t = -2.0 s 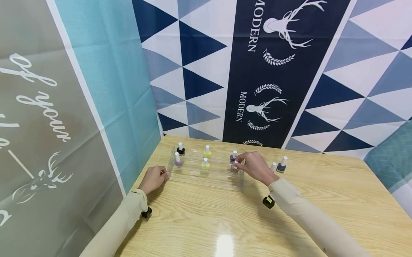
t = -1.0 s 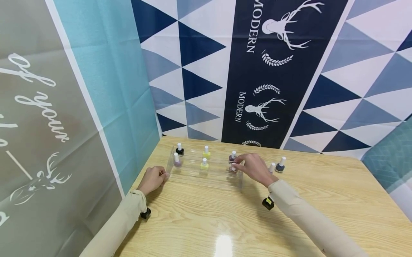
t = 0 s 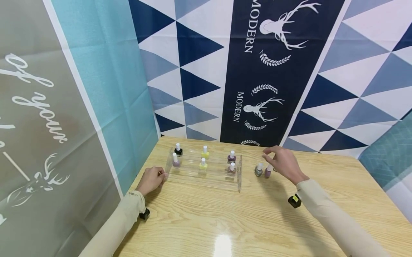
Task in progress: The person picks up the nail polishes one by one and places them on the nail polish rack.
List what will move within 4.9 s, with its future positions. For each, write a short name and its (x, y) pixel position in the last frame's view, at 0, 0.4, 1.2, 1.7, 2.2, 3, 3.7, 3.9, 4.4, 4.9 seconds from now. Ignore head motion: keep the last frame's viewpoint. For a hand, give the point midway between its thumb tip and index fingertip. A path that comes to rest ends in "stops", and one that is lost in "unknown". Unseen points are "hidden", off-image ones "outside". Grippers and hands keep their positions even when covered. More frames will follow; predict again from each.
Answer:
dark blue nail polish bottle: (279, 165) (279, 165) (279, 165) (279, 165) (281, 166) (283, 167) (282, 172) (280, 173) (279, 174) (275, 176)
right hand: (270, 155) (284, 153) (287, 158) (288, 158) (289, 160) (292, 162) (291, 166) (289, 167) (287, 169) (284, 170)

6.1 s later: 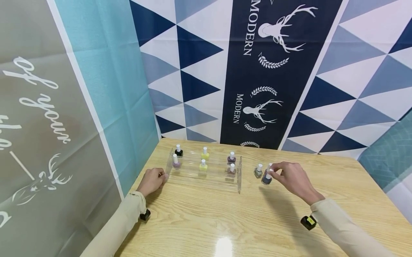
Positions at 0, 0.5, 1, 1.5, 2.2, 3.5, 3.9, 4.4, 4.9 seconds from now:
dark blue nail polish bottle: (267, 178) (264, 178) (260, 177) (256, 176) (247, 176) (230, 174) (227, 175) (220, 174) (212, 172)
right hand: (276, 173) (273, 173) (269, 172) (264, 171) (256, 170) (239, 170) (235, 170) (228, 168) (219, 167)

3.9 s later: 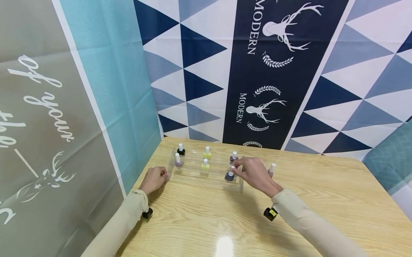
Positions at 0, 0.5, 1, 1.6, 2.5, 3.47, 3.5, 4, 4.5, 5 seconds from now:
dark blue nail polish bottle: (230, 175) (222, 173) (214, 172) (207, 171) (197, 168) (188, 169) (188, 169) (184, 169) (180, 170) (177, 172)
right hand: (238, 170) (230, 168) (222, 167) (214, 165) (204, 164) (194, 163) (194, 163) (189, 163) (185, 165) (182, 166)

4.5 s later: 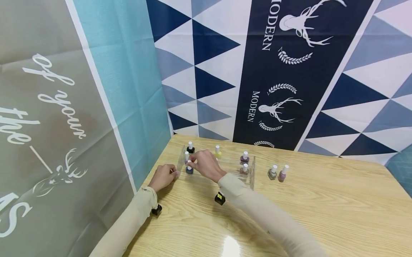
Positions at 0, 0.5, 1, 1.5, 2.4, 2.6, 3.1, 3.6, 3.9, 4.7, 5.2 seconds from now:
right hand: (194, 164) (191, 165) (190, 166) (190, 165) (209, 157) (217, 155) (243, 150) (264, 151) (273, 152) (292, 162) (293, 166)

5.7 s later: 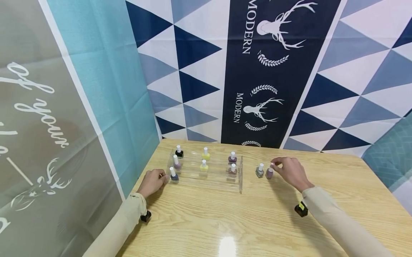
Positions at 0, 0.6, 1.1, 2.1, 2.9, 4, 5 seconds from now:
mauve nail polish bottle: (270, 172) (271, 172) (272, 172) (268, 175) (260, 175) (249, 177) (239, 177)
right hand: (278, 165) (279, 164) (281, 165) (277, 166) (270, 167) (260, 169) (249, 169)

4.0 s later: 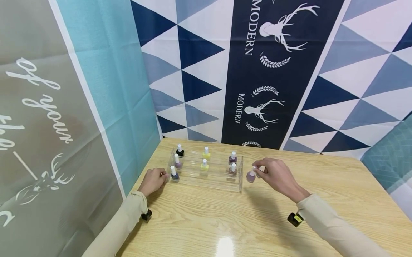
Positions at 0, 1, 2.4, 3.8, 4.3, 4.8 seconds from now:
mauve nail polish bottle: (251, 176) (241, 176) (224, 174) (212, 171) (207, 173) (205, 175)
right hand: (261, 169) (250, 168) (232, 168) (220, 166) (215, 166) (212, 170)

